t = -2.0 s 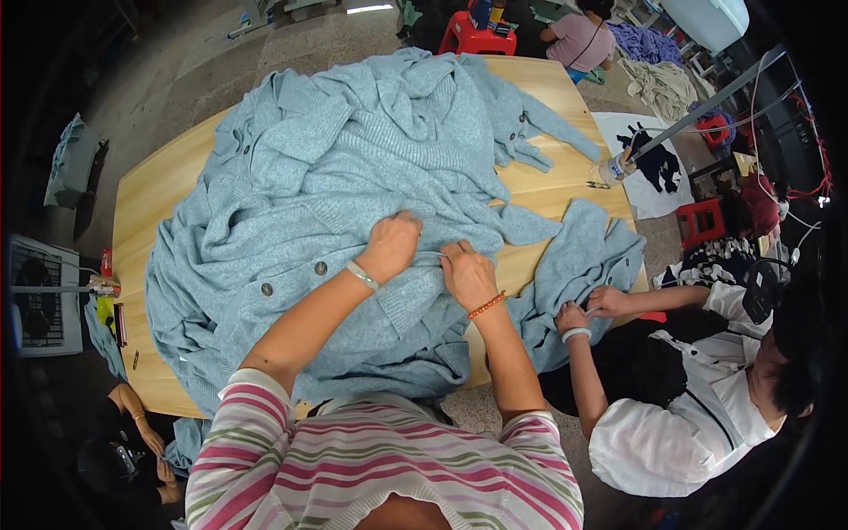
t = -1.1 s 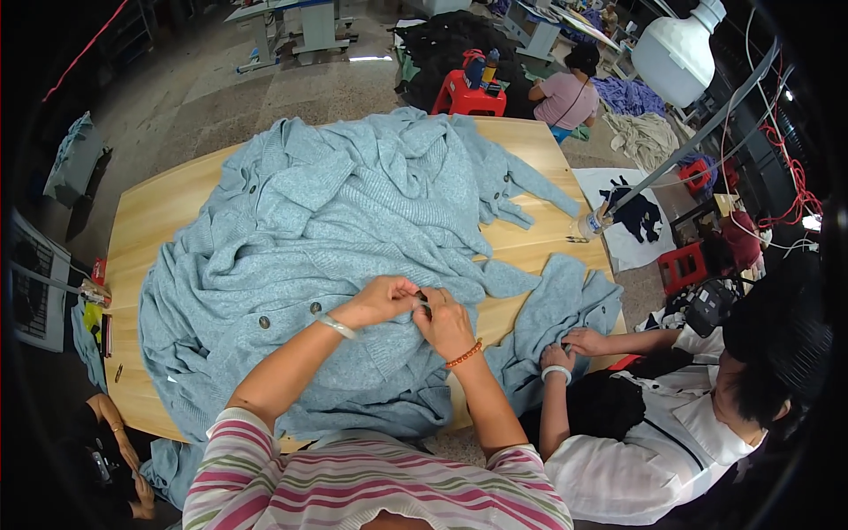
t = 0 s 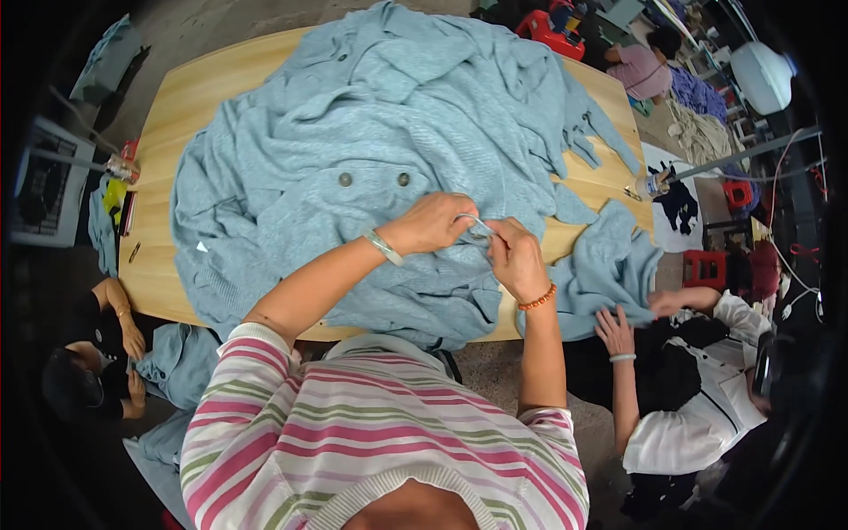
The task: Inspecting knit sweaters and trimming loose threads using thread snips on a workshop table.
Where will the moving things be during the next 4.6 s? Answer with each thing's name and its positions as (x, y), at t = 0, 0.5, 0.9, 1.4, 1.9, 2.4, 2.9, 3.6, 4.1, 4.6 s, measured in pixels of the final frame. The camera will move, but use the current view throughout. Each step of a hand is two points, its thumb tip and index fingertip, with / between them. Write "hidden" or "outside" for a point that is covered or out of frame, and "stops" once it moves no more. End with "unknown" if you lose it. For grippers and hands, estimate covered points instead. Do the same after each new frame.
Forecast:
light blue buttoned cardigan: (404, 192) (363, 220) (359, 304) (505, 457) outside (488, 506) hidden hidden hidden hidden
light blue buttoned cardigan: hidden hidden hidden hidden hidden (270, 190) (259, 171) (236, 206) (307, 144) (300, 188)
left hand: (471, 220)/(468, 218) (419, 282)/(438, 239) (382, 271)/(389, 230) (420, 377)/(452, 367) (416, 313)/(438, 305) (321, 219)/(317, 189) (284, 180)/(272, 168) (189, 264)/(194, 208) (281, 223)/(245, 155) (243, 158)/(242, 125)
right hand: (497, 234)/(489, 225) (466, 289)/(472, 295) (510, 348)/(584, 300) (495, 451)/(537, 432) outside (455, 422)/(459, 423) (460, 328)/(463, 315) (360, 206)/(346, 152) (394, 121)/(382, 107) (372, 172)/(391, 109)

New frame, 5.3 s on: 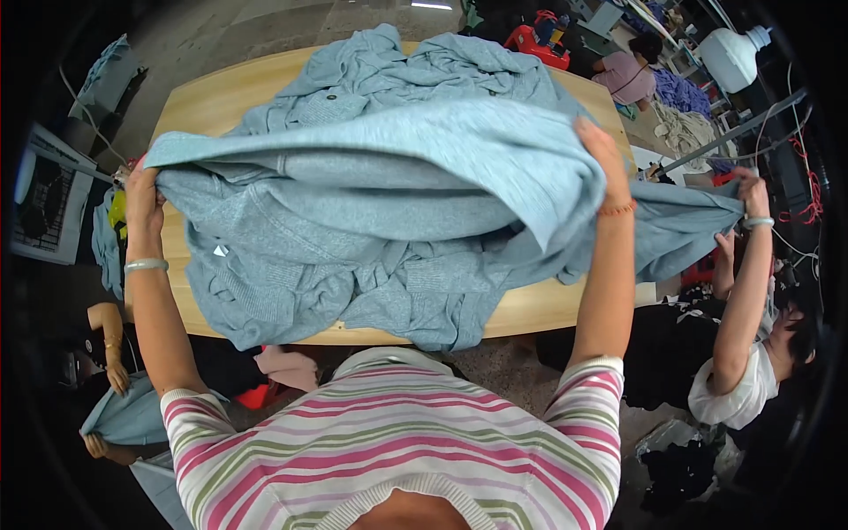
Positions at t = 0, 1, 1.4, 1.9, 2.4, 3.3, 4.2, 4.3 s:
light blue buttoned cardigan: (398, 172) (460, 229) (391, 172) (401, 190) (419, 185) (437, 161) (451, 145) (446, 155)
left hand: (156, 156)/(162, 147) (476, 227)/(476, 250) (281, 230)/(302, 189) (337, 276)/(305, 228) (286, 257)/(284, 250) (349, 118)/(357, 98) (267, 58)/(273, 61) (224, 56)/(233, 59)
right hand: (577, 120)/(562, 128) (647, 163)/(643, 149) outside (354, 304)/(346, 266) (521, 269)/(512, 247) (543, 142)/(539, 133) (514, 106)/(514, 76) (549, 120)/(550, 94)

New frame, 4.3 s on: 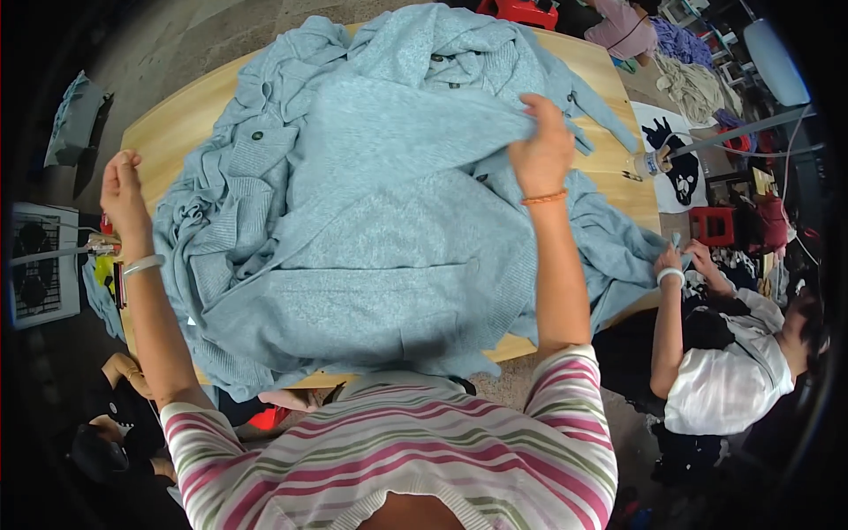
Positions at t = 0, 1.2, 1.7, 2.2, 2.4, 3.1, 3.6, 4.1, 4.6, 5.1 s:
light blue buttoned cardigan: (384, 219) (380, 230) (368, 240) (369, 236) (398, 225) (389, 241) (402, 235) (391, 230) (399, 225) (395, 231)
left hand: (122, 156)/(134, 151) (273, 259)/(273, 230) (246, 254)/(250, 248) (294, 206)/(286, 180) (326, 227)/(323, 219) (347, 271)/(344, 259) (345, 278)/(343, 267) (381, 226)/(382, 213) (372, 246)/(373, 245) (370, 251)/(375, 246)
right hand: (525, 134)/(524, 99) (474, 266)/(479, 257) (457, 242)/(456, 240) (550, 217)/(538, 217) (615, 221)/(604, 240) (373, 267)/(371, 255) (357, 281)/(357, 275) (383, 274)/(383, 265) (382, 266)/(384, 241) (395, 263)/(387, 248)

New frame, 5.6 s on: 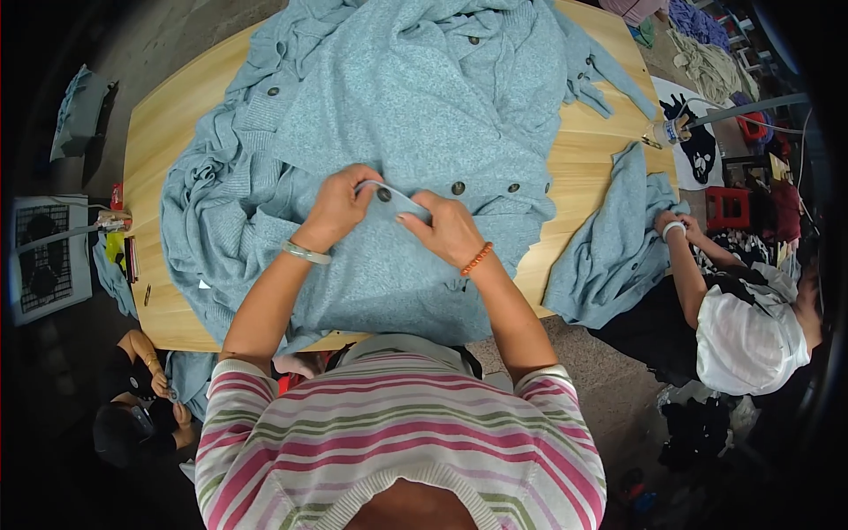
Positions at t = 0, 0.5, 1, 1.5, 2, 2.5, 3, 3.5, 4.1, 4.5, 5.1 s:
light blue buttoned cardigan: (404, 185) (420, 167) (425, 151) (423, 150) (416, 155) (408, 160) (405, 152) (410, 175) (415, 172) (411, 163) (411, 153)
left hand: (372, 188)/(375, 183) (434, 225)/(432, 222) (453, 191)/(452, 183) (459, 191)/(457, 191) (460, 192)/(458, 195) (460, 204)/(458, 200) (445, 206)/(448, 200) (440, 210)/(440, 207) (485, 220)/(491, 215) (475, 197)/(476, 192) (492, 238)/(495, 229)
right hand: (410, 217)/(419, 210) (452, 230)/(454, 227) (456, 225)/(457, 215) (463, 215)/(464, 207) (462, 214)/(469, 189) (461, 213)/(466, 195) (464, 217)/(458, 201) (455, 222)/(456, 218) (486, 250)/(487, 246) (487, 239)/(490, 232) (498, 239)/(504, 224)

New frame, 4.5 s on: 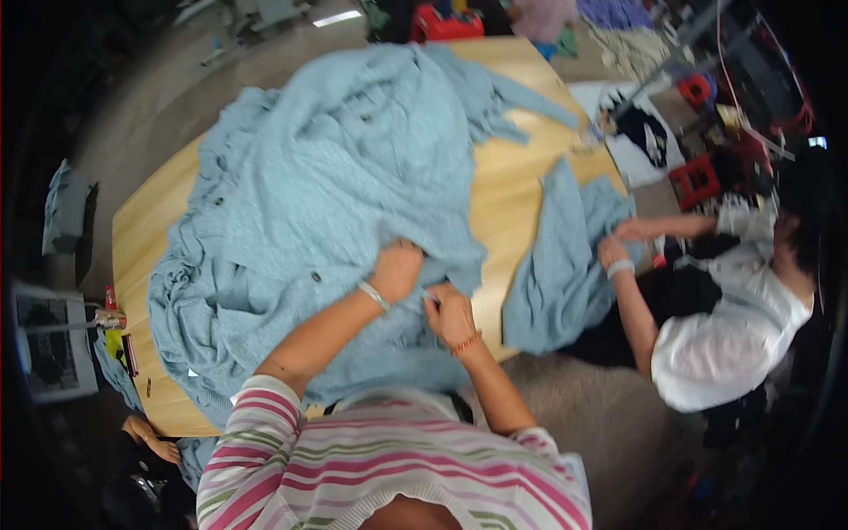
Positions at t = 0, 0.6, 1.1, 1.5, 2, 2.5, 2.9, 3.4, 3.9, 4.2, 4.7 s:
light blue buttoned cardigan: (344, 245) (340, 236) (338, 242) (335, 248) (347, 251) (352, 248) (342, 254) (333, 265) (347, 255) (347, 258) (353, 254)
left hand: (411, 262)/(411, 257) (430, 296)/(433, 287) (413, 301)/(418, 295) (405, 290)/(408, 284) (448, 300)/(453, 296) (448, 292)/(446, 292) (460, 294)/(456, 295) (462, 306)/(457, 309) (454, 301)/(452, 300) (449, 302)/(448, 301) (304, 306)/(293, 280)
right hand: (427, 298)/(429, 291) (436, 296)/(439, 281) (434, 309)/(424, 297) (422, 304)/(423, 301) (456, 319)/(461, 317) (459, 319)/(460, 312) (465, 306)/(468, 287) (480, 318)/(471, 304) (475, 312)/(467, 301) (468, 312)/(462, 305) (535, 289)/(535, 310)

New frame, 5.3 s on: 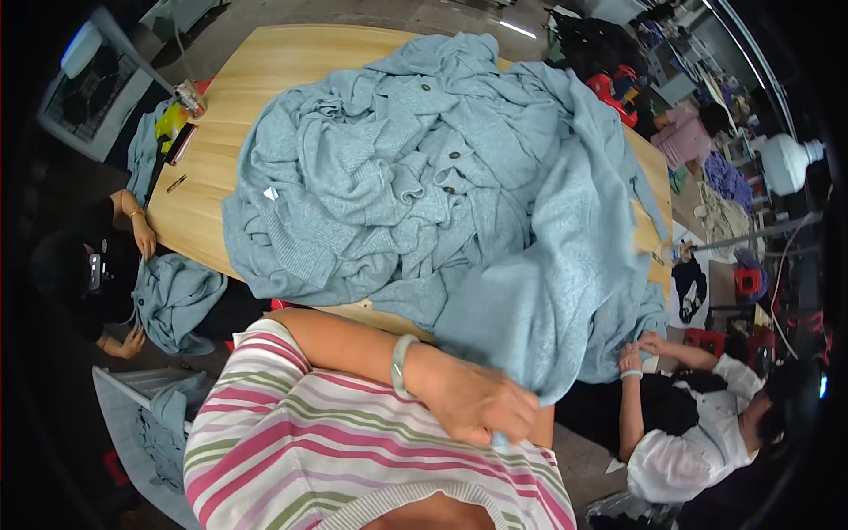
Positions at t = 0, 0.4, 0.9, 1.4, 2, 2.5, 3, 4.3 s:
light blue buttoned cardigan: (543, 291) (609, 480) outside hidden hidden hidden hidden hidden
light blue buttoned cardigan: (351, 166) (351, 166) (351, 166) (351, 166) (407, 240) (516, 214) (497, 215) (471, 196)
light blue buttoned cardigan: (292, 252) (292, 252) (292, 252) (292, 252) (292, 252) (292, 252) (292, 252) (371, 250)
left hand: (497, 435)/(507, 433) (409, 231)/(429, 209) (395, 175)/(408, 158) (355, 178)/(365, 145) (459, 393)/(470, 385) (365, 213)/(350, 184) (405, 193)/(406, 184) (373, 264)/(393, 235)
right hand: (530, 280)/(554, 255) outside/(601, 522) outside (411, 450)/(408, 452) (453, 280)/(451, 256) (678, 246)/(676, 229) (488, 288)/(507, 250) (487, 273)/(481, 276)

